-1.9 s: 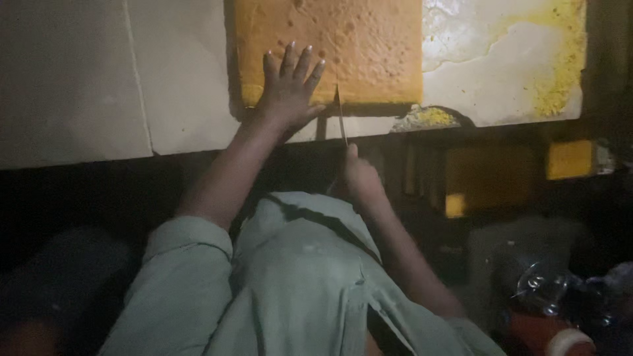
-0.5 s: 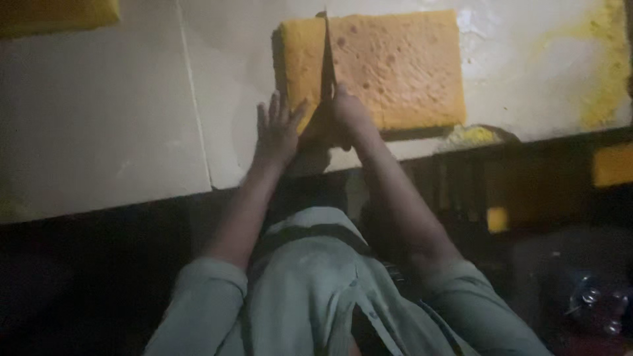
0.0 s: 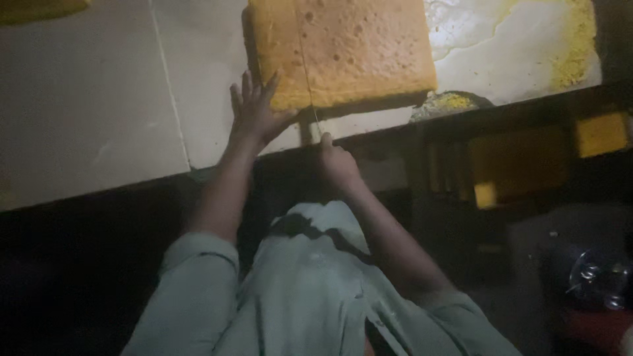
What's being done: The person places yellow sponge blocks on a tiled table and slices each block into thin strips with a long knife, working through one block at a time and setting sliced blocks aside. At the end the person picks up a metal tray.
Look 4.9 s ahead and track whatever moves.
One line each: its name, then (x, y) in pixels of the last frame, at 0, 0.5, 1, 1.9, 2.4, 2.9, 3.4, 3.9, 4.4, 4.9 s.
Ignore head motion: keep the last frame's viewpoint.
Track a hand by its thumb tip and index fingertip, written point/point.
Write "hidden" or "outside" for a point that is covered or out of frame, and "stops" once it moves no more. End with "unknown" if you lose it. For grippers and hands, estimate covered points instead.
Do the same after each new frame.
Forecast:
long knife: (319, 129) (386, 3) outside (406, 97) (437, 106) (495, 98) outside outside (497, 59) (442, 30)
large yellow sponge slab: (341, 44) (335, 60) (334, 65) (339, 46) (342, 58) outside outside outside outside (556, 14)
left hand: (300, 113)/(277, 69) (296, 124)/(274, 81) (371, 112)/(369, 70) (388, 100)/(388, 48) (285, 77)/(272, 40) (473, 5)/outside (207, 145)/(195, 136) (208, 42)/(187, 15) outside (343, 82)/(321, 53)
right hand: (321, 159)/(326, 141) (390, 60)/(394, 54) (383, 57)/(393, 50) (408, 130)/(407, 117) (413, 160)/(426, 148) (467, 146)/(484, 136) (399, 112)/(375, 104) outside (494, 74)/(504, 74) (438, 93)/(433, 81)

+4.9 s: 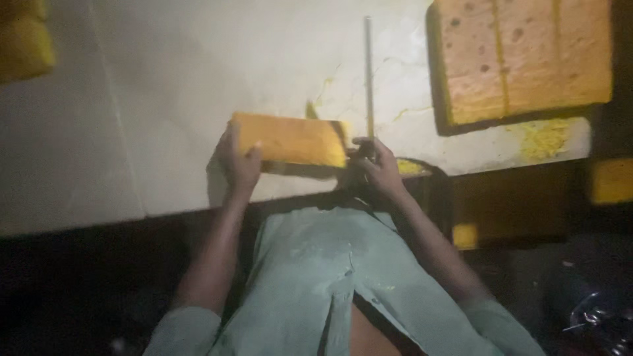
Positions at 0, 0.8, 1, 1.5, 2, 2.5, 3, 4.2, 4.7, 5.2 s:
long knife: (369, 89) (303, 130) (299, 136) (323, 148) (356, 171) (262, 78) (265, 109) (253, 187) (349, 28) (404, 84)
yellow sponge block: (290, 141) (240, 168) (242, 171) (239, 169) (243, 150) (229, 113) (237, 119) (157, 10) (157, 6) (255, 154)
thin yellow sponge trimming: hidden hidden hidden (307, 145) (320, 73) (320, 73) (320, 73) (320, 73) hidden hidden
left hand: (261, 140)/(232, 114) (295, 160)/(288, 127) (296, 156)/(291, 125) (306, 186)/(310, 156) (289, 154)/(291, 147) (242, 81)/(235, 50) (249, 83)/(234, 48) (195, 83)/(178, 49) (190, 25)/outside (285, 173)/(283, 120)
right hand: (361, 159)/(359, 144) (309, 196)/(322, 170) (305, 207)/(314, 171) (322, 210)/(329, 206) (351, 226)/(359, 216) (273, 137)/(280, 117) (280, 162)/(283, 146) (290, 213)/(291, 191) (357, 71)/(355, 73) (402, 138)/(414, 137)

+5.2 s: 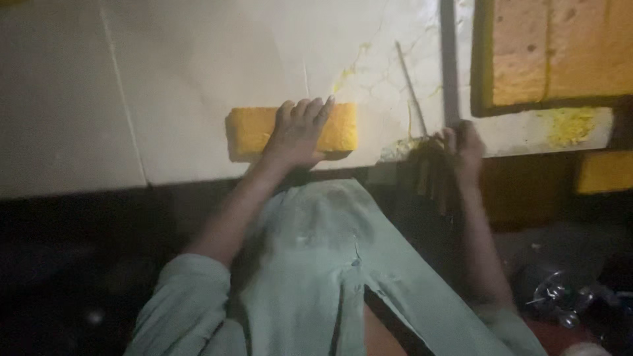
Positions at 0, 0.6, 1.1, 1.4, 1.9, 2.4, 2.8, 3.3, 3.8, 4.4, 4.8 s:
long knife: (450, 69) (351, 112) (355, 150) (347, 88) (352, 143) (343, 120) (345, 127) (351, 163) (339, 147) (329, 134) (335, 103)
left hand: (322, 152)/(329, 95) (339, 129)/(335, 95) (345, 134)/(338, 101) (339, 123)/(334, 88) (343, 132)/(335, 100) (338, 130)/(330, 96) (339, 132)/(330, 98) (333, 132)/(326, 100) (331, 132)/(323, 98) (327, 132)/(318, 97) (323, 129)/(318, 97)
right hand: (441, 124)/(450, 123) (342, 175)/(362, 150) (359, 213)/(367, 185) (350, 153)/(360, 140) (355, 204)/(364, 189) (346, 188)/(355, 166) (352, 187)/(361, 161) (353, 238)/(359, 204) (335, 222)/(348, 182) (328, 175)/(334, 176) (340, 144)/(342, 153)

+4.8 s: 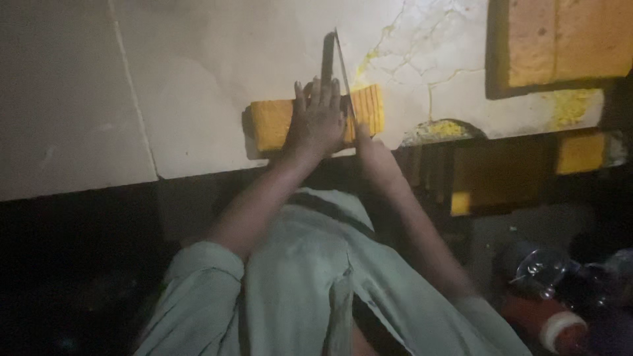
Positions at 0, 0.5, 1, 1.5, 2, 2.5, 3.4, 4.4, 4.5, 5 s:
long knife: (348, 89) (345, 116) (348, 140) (348, 149) (333, 108) (322, 71) (332, 135) (320, 126) (330, 152) (318, 127)
left hand: (342, 115)/(336, 82) (340, 115)/(330, 82) (337, 116)/(327, 86) (333, 117)/(322, 83) (332, 115)/(317, 77) (327, 110)/(314, 75) (322, 119)/(310, 85) (316, 113)/(304, 79) (315, 116)/(304, 82) (313, 117)/(299, 82)
right hand: (356, 131)/(354, 141) (355, 182)/(361, 147) (355, 205)/(361, 180) (348, 203)/(353, 175) (348, 152)/(346, 158) (343, 122)/(329, 134) (349, 181)/(349, 199) (317, 175)/(328, 166) (324, 217)/(336, 191) (331, 157)/(332, 194)

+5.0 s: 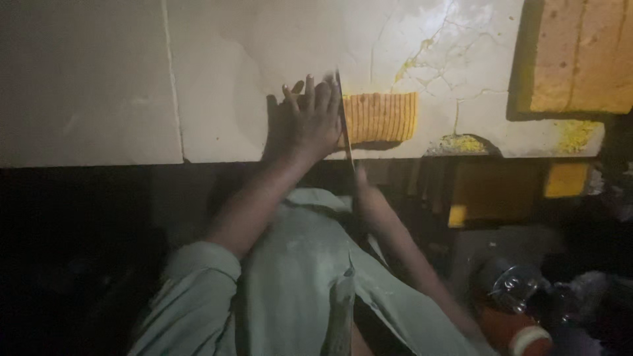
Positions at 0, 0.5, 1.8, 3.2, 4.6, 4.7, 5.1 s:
long knife: (346, 129) (333, 69) (327, 102) (327, 145) (312, 97) (309, 77) (312, 149)
left hand: (343, 118)/(334, 82) (336, 108)/(329, 69) (318, 112)/(314, 77) (314, 116)/(305, 79) (305, 112)/(295, 75) (302, 106)/(295, 73) (297, 116)/(290, 78)
right hand: (358, 160)/(351, 197) (341, 113)/(331, 123) (344, 146)/(326, 159) (332, 201)/(339, 189) (318, 148)/(321, 155) (305, 135)/(313, 134) (297, 204)/(315, 208)

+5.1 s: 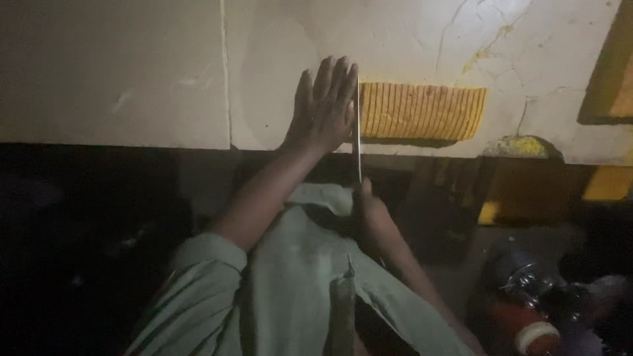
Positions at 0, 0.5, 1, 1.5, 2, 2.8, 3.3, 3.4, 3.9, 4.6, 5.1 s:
long knife: (359, 138) (428, 78) (493, 53) outside outside (615, 129) (606, 141) (605, 142) outside (516, 88) outside
yellow sponge block: (417, 112) (412, 105) (421, 110) (217, 23) outside hidden hidden hidden hidden hidden hidden
yellow sponge block: hidden hidden hidden hidden hidden hidden hidden hidden outside (449, 14) (461, 7)
left hand: (350, 103)/(349, 61) (340, 86)/(326, 74) (410, 115)/(412, 64) (203, 79)/(166, 48) outside (382, 125)/(366, 83) (533, 114)/(556, 99) (569, 58)/(596, 37) outside (427, 99)/(430, 33) outside
right hand: (341, 196)/(355, 200) (400, 170)/(418, 139) (484, 118)/(483, 118) (308, 67)/(291, 45) outside (549, 162)/(552, 164) (559, 182)/(559, 178) (565, 176)/(562, 177) (598, 126)/(611, 118) (500, 146)/(493, 142) (451, 76)/(468, 70)

